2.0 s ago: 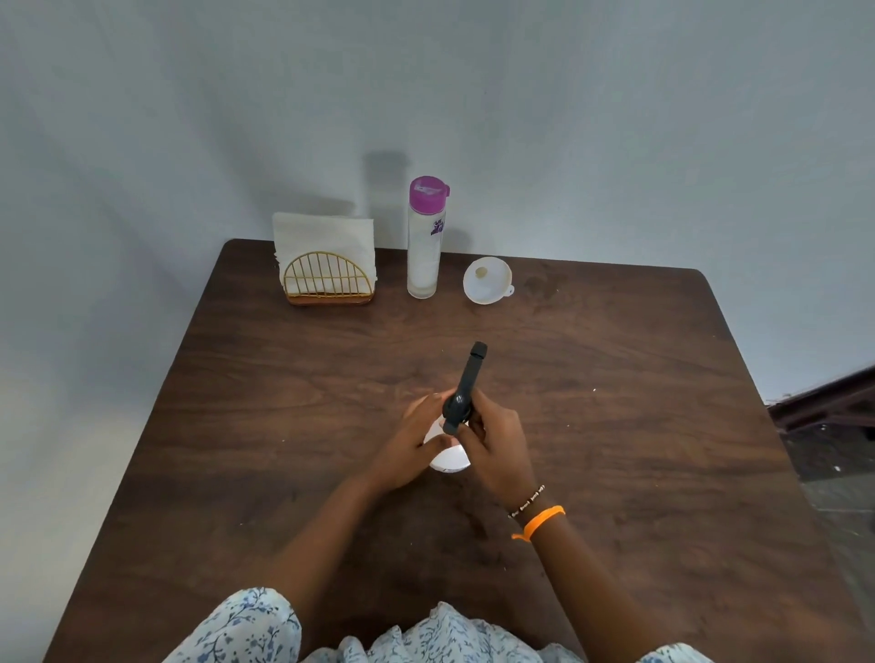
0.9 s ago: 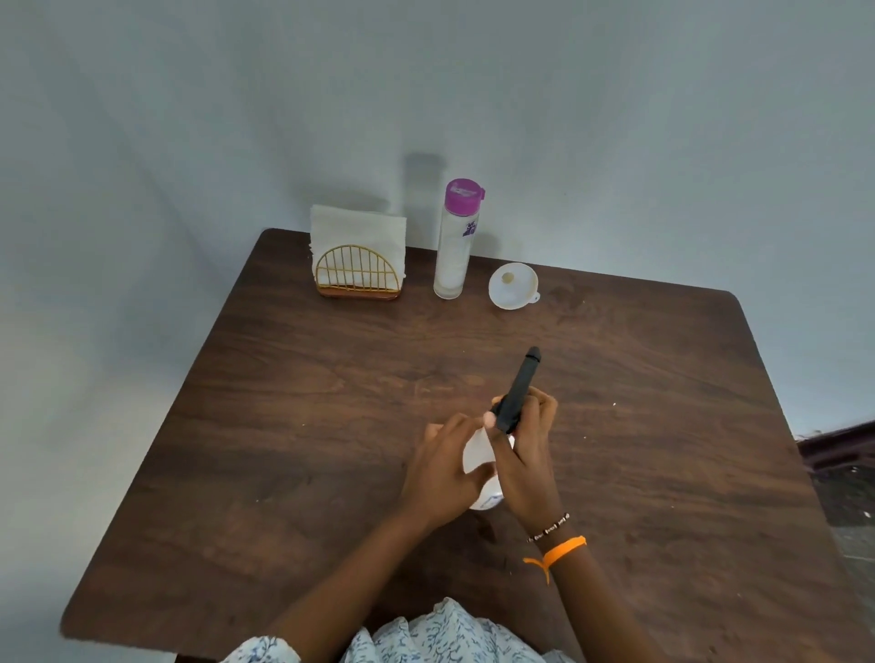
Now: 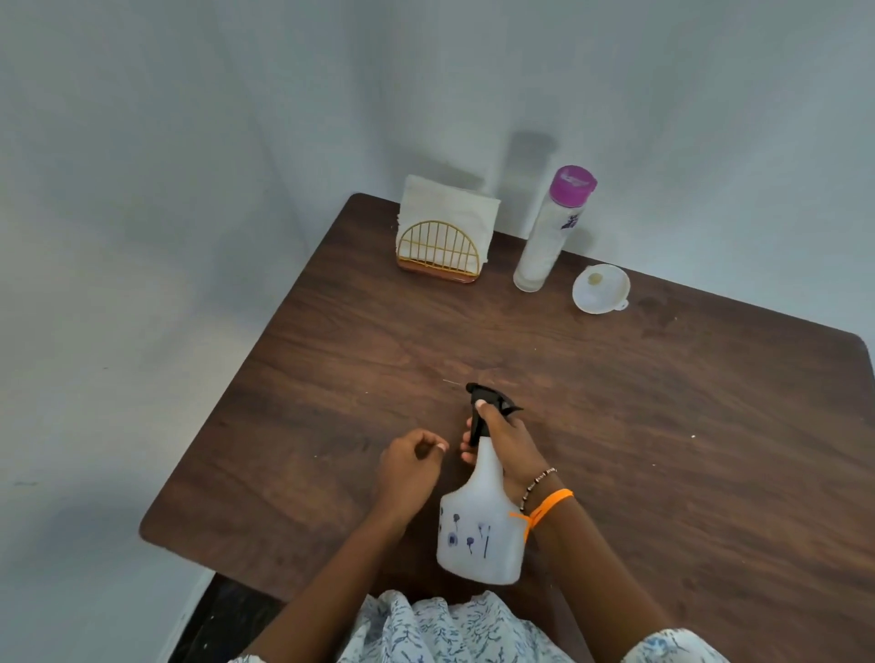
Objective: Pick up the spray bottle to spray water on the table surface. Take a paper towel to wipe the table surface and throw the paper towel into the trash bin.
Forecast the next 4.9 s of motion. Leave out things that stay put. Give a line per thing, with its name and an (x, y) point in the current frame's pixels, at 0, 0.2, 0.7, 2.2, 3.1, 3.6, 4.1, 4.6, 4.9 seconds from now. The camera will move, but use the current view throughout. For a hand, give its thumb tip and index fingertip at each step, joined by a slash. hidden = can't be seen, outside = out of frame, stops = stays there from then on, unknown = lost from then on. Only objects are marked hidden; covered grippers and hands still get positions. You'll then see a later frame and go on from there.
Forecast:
white spray bottle with black nozzle: (483, 509) (490, 508) (582, 538) (688, 278) stops
left hand: (439, 443)/(450, 445) (445, 443)/(453, 445) (537, 456)/(544, 463) (613, 308)/(617, 312) (537, 318)/(549, 315) (448, 280)/(458, 276) (448, 279)/(457, 275) stops
right hand: (475, 402)/(464, 425) (487, 401)/(474, 419) (633, 449)/(619, 469) (713, 248)/(735, 230) (563, 315)/(557, 296) (486, 232)/(484, 216) (483, 191)/(478, 185) (474, 210)/(462, 202) (480, 179)/(459, 173)

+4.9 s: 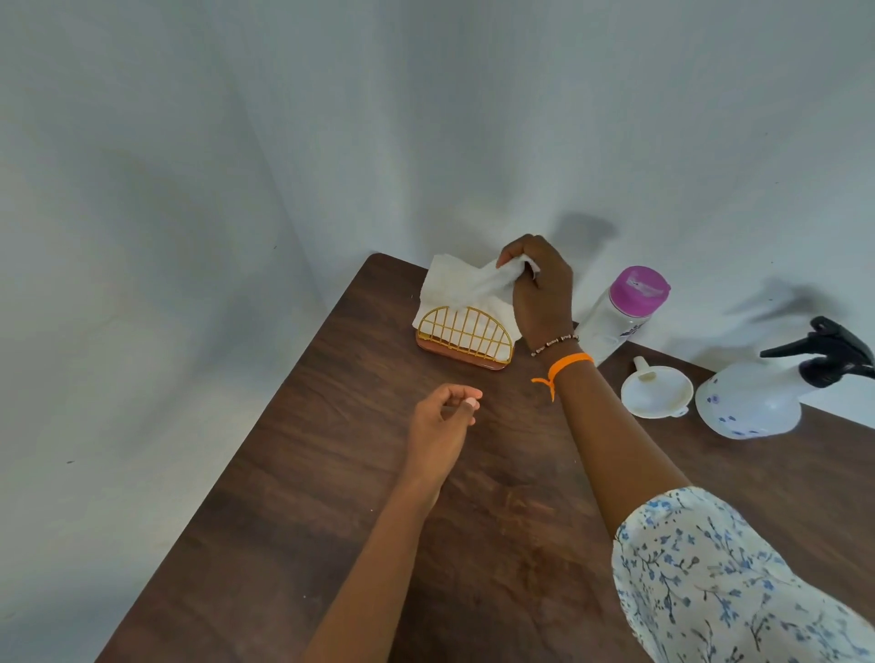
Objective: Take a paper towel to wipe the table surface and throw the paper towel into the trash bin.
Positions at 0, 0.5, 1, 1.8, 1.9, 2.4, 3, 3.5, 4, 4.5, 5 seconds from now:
white paper towel: (485, 287) (521, 469) (539, 528) (568, 487) (515, 475) (564, 502) (548, 486) (561, 462) (538, 469) (475, 600) (753, 653)
left hand: (471, 393)/(482, 389) (477, 467)/(489, 459) (476, 546)/(501, 551) (423, 547)/(438, 540) (425, 553)/(440, 542) (430, 550)/(445, 546) (435, 542)/(450, 538) (408, 524)/(420, 520) (387, 505)/(403, 497) (441, 529)/(449, 513) (567, 584)/(585, 576)
right hand: (523, 274)/(499, 266) (550, 450)/(542, 451) (547, 533)/(529, 522) (527, 508)/(558, 467) (485, 507)/(504, 462) (524, 535)/(553, 489) (516, 521)/(537, 467) (533, 488)/(552, 445) (517, 509)/(524, 460) outside/(469, 592) outside/(736, 632)

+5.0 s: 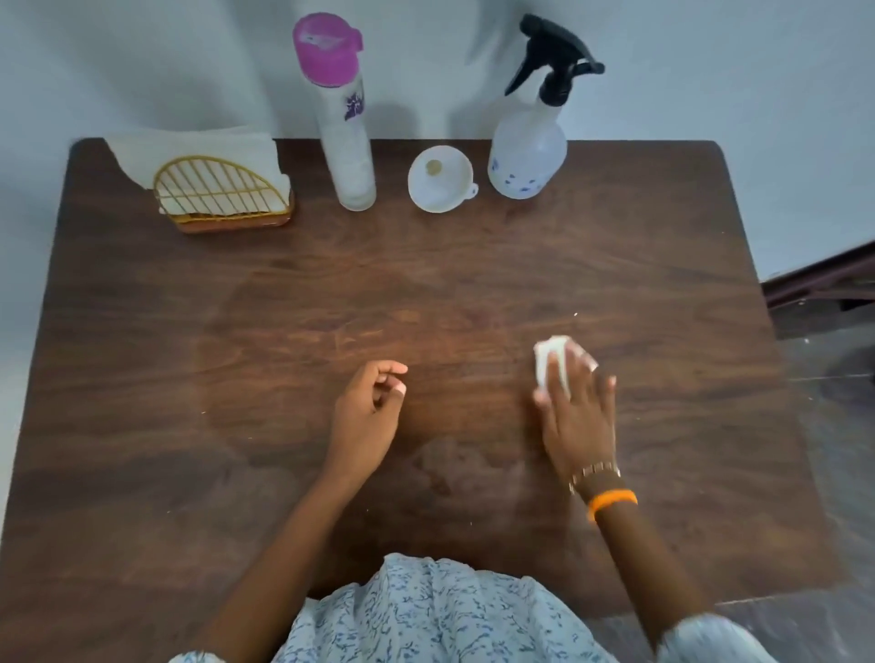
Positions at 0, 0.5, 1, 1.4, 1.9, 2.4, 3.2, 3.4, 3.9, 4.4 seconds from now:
white paper towel: (562, 361) (552, 344) (571, 320) (433, 367) (367, 302) (595, 384) (499, 414) (448, 479) (751, 514) outside
left hand: (398, 383)/(408, 369) (382, 376)/(395, 365) (388, 376)/(401, 366) (365, 368)/(373, 348) (347, 365)/(349, 340) (363, 402)/(368, 377) (403, 466)/(414, 445) (441, 480)/(455, 464) (678, 561)/(696, 559) (865, 526)/outside
right hand: (540, 382)/(554, 354) (531, 372)/(541, 338) (540, 347)/(561, 318) (432, 410)/(426, 364) (367, 336)/(359, 305) (562, 398)/(587, 377) (471, 454)/(483, 413) (440, 534)/(432, 491) (762, 529)/(757, 498) outside

